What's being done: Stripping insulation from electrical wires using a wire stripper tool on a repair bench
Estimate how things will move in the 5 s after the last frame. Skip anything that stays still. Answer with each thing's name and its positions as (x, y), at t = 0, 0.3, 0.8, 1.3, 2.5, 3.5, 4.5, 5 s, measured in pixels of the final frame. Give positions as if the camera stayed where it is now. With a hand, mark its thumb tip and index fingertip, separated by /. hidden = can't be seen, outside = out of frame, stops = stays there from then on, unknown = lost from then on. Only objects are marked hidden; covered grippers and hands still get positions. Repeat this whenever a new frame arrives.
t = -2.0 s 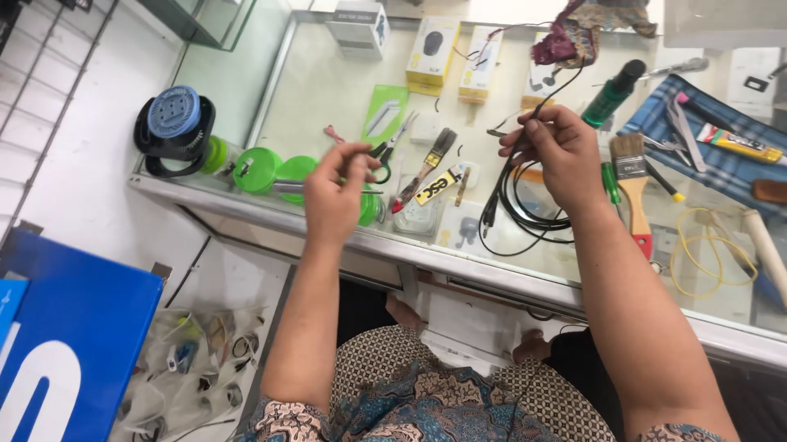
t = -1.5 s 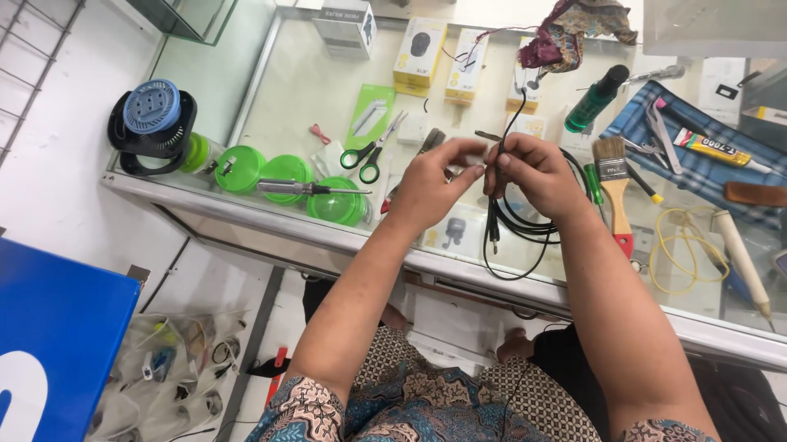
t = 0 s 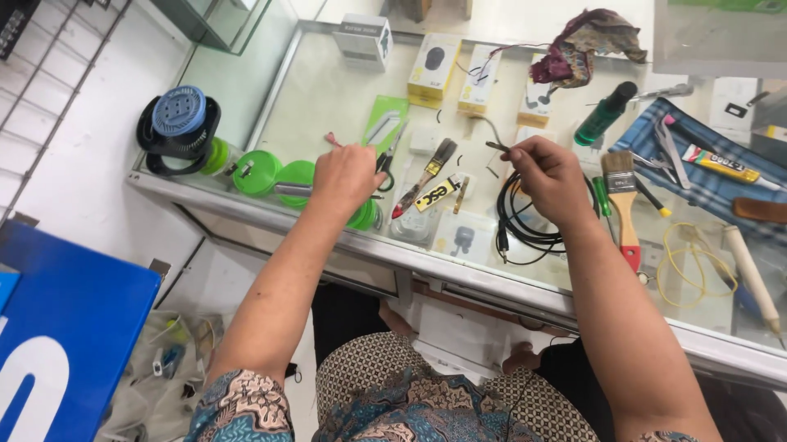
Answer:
green and black scissors: (386, 157) (387, 151) (478, 212) (482, 195) (489, 194) (387, 163) (474, 141) (470, 141)
left hand: (384, 176)/(366, 167) (382, 174)/(367, 164) (498, 248)/(475, 235) (481, 223)/(469, 217) (475, 223)/(471, 222) (379, 188)/(368, 182) (489, 176)/(479, 143) (480, 161)/(478, 140)
right hand: (515, 152)/(509, 158) (523, 145)/(511, 163) (520, 151)/(511, 170) (508, 168)/(507, 184) (504, 177)/(501, 187) (515, 172)/(496, 174) (509, 162)/(503, 157) (519, 157)/(508, 162)

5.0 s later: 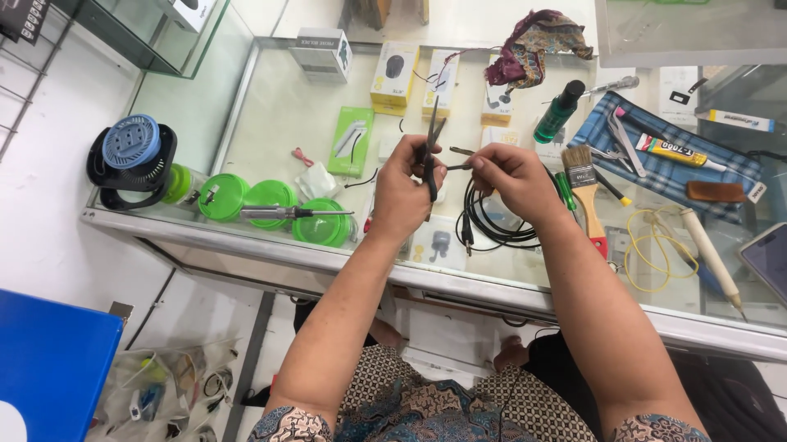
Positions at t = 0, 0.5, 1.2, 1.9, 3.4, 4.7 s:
green and black scissors: (430, 150) (403, 172) (404, 195) stops
left hand: (443, 168)/(438, 148) (429, 188)/(418, 170) (372, 215)/(374, 204) (368, 213)/(373, 206) (368, 214)/(372, 210) (365, 202)/(367, 204)
right hand: (480, 161)/(470, 167) (471, 171)/(466, 164) (474, 176)/(471, 171) stops

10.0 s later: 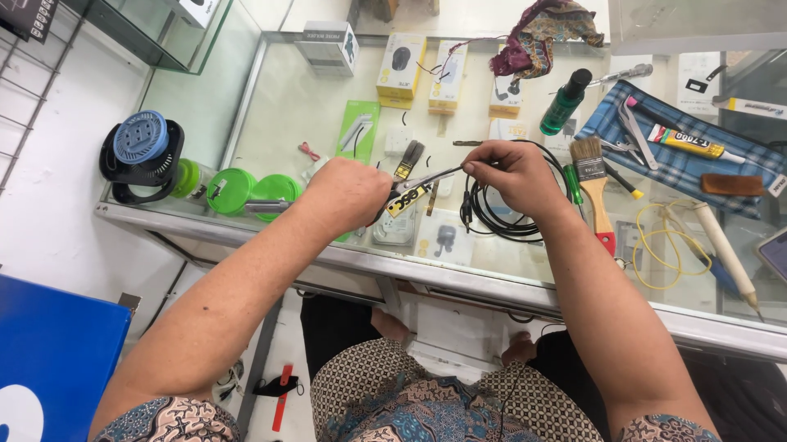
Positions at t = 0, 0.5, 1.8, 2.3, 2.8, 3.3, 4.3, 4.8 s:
green and black scissors: (402, 187) (410, 185) (408, 181) (411, 182) (412, 182) (412, 180) (336, 146) (312, 138)
left hand: (370, 194)/(372, 198) (376, 193)/(381, 192) (374, 188)/(379, 188) (374, 194)/(378, 198) (373, 195)/(377, 198) (373, 193)/(378, 195) (314, 168)/(314, 171) (295, 150)/(295, 156)
right hand: (469, 168)/(467, 165) (467, 172)/(465, 169) (470, 168)/(468, 161) (472, 166)/(470, 159) (468, 166)/(465, 160) (468, 166)/(467, 159) (479, 149)/(479, 147) (477, 150)/(478, 143)

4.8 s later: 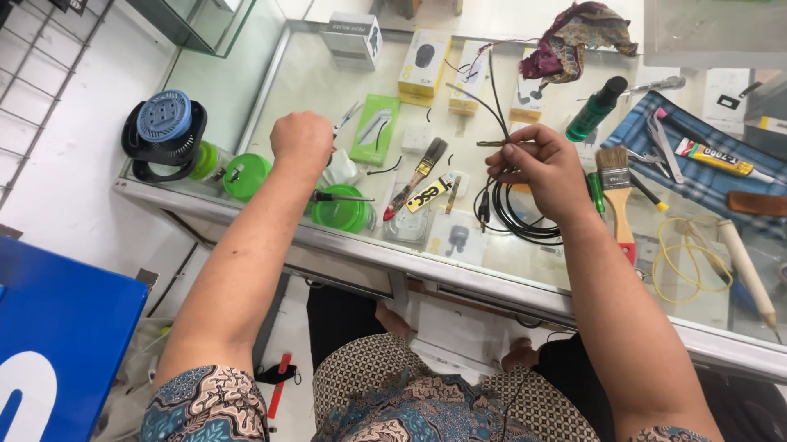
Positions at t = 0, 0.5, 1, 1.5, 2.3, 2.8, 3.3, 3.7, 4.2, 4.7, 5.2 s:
coiled black cable: (503, 200) (503, 201) (508, 201) (511, 199) (507, 197) (448, 189) (508, 187) stops
yellow printed lighter: (427, 195) (427, 195) (427, 195) (427, 195) (427, 195) (375, 196) (463, 147) (477, 147) stops
left hand: (318, 138)/(317, 145) (472, 144)/(473, 130) (481, 153)/(485, 149) (478, 134)/(481, 132) (391, 217)/(400, 200) (378, 210)/(369, 188) (469, 110)/(477, 148) (484, 124)/(484, 156) (477, 117)/(480, 156) (484, 124)/(481, 162) (483, 124)/(482, 162)
right hand: (505, 150)/(506, 143) (493, 165)/(495, 157) (491, 172)/(485, 144) (502, 156)/(495, 145) (505, 150)/(504, 144) (426, 150)/(423, 145) (523, 132)/(523, 126) (511, 143)/(509, 135) (509, 144)/(504, 138) stops

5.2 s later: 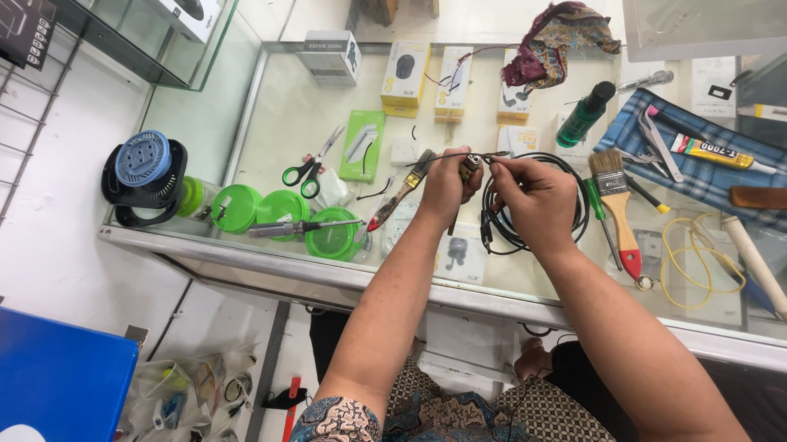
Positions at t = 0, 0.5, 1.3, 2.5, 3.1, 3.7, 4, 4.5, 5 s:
yellow printed lighter: (469, 169) (468, 169) (463, 168) (457, 166) (457, 166) (469, 167) (472, 168) (425, 132) hidden
left hand: (471, 145)/(474, 184) (469, 145)/(474, 182) (462, 144)/(471, 181) (456, 142)/(466, 178) (458, 141)/(468, 177) (471, 145)/(475, 182) (474, 142)/(479, 178) (422, 137)/(429, 129) (452, 159)/(461, 143)
right hand: (498, 166)/(494, 161) (498, 165)/(494, 162) (502, 164)/(498, 160) (510, 159)/(506, 155) (507, 160)/(505, 156) (497, 164)/(495, 160) (499, 164)/(495, 160) (511, 158)/(508, 151) (505, 153)/(502, 149)

